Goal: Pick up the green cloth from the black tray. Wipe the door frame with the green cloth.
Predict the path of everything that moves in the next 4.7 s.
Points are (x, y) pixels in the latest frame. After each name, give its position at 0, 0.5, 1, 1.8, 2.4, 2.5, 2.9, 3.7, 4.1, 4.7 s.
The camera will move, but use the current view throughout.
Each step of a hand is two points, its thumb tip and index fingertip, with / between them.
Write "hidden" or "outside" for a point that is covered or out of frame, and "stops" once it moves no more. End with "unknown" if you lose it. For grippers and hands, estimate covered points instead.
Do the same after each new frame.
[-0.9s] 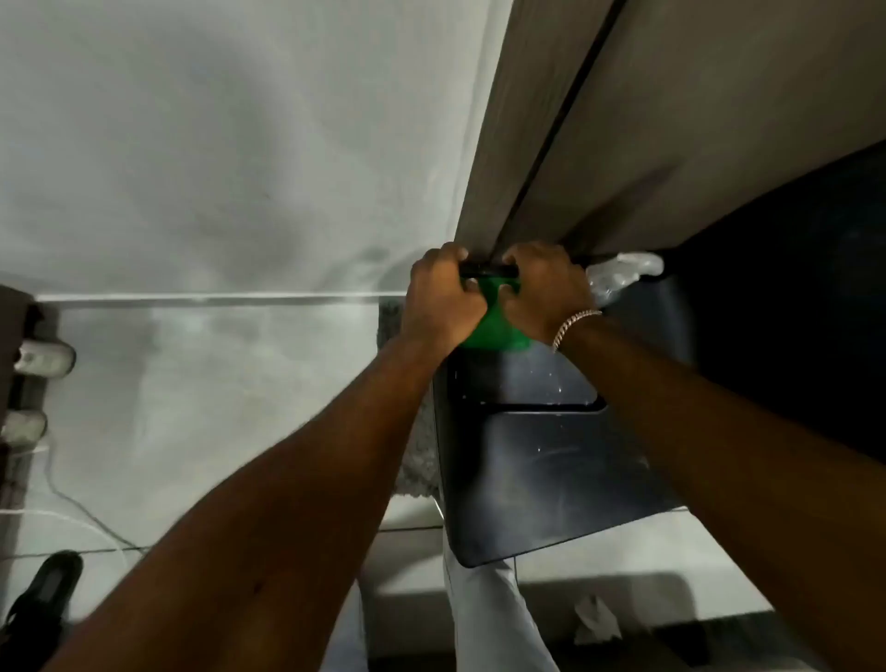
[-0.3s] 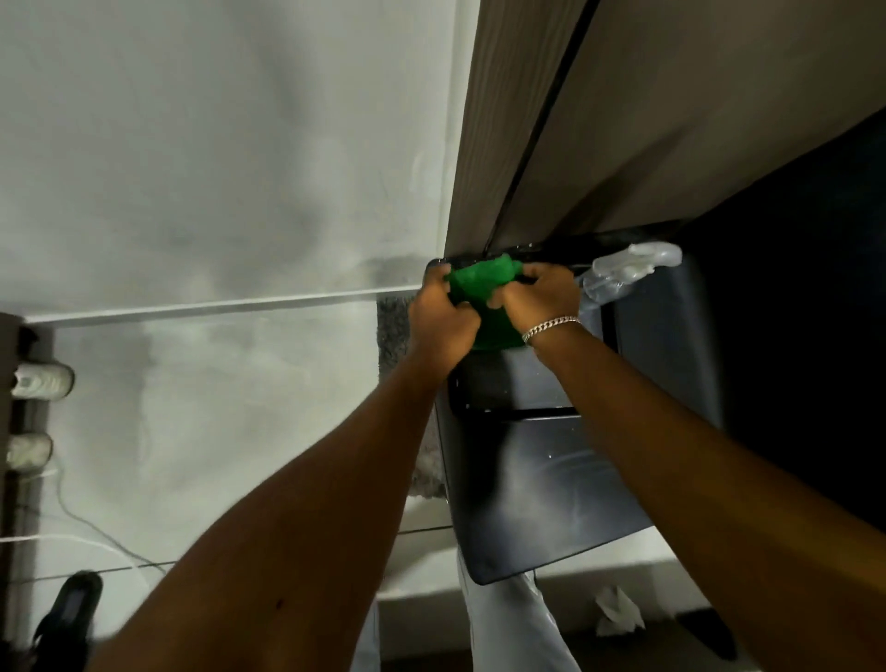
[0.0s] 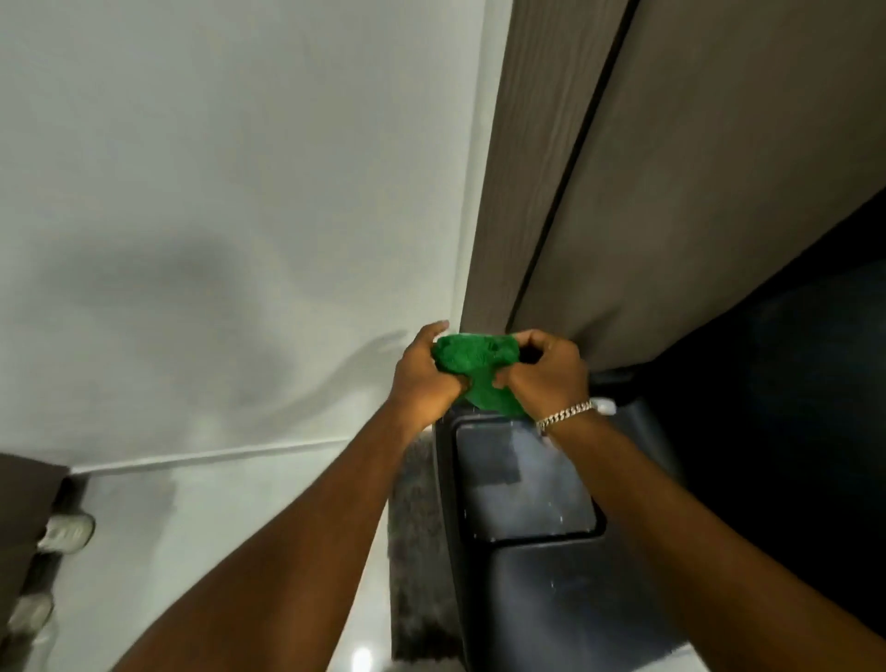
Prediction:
green cloth: (483, 369) outside hidden hidden hidden hidden hidden hidden hidden hidden
left hand: (466, 372)/(448, 312) outside unknown
right hand: (496, 367)/(498, 340) outside unknown

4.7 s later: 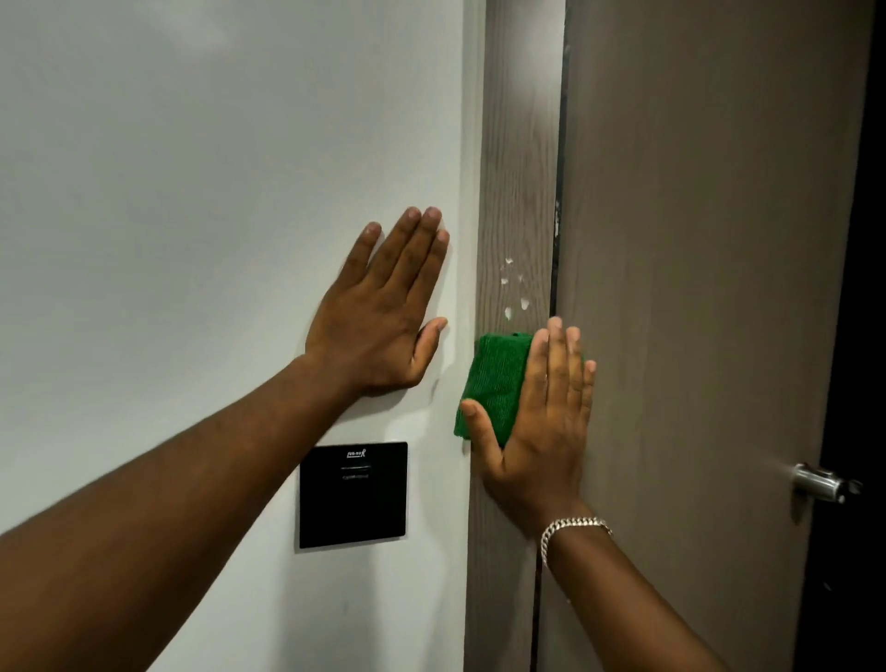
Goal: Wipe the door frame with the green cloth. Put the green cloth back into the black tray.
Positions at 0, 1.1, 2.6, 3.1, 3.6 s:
green cloth: (515, 388) (512, 295) (520, 410) outside outside
left hand: (440, 314)/(434, 227) (437, 308)/(416, 221) (498, 426)/(472, 417) outside outside
right hand: (470, 389)/(543, 328) (464, 300)/(535, 241) (537, 426)/(549, 392) outside outside

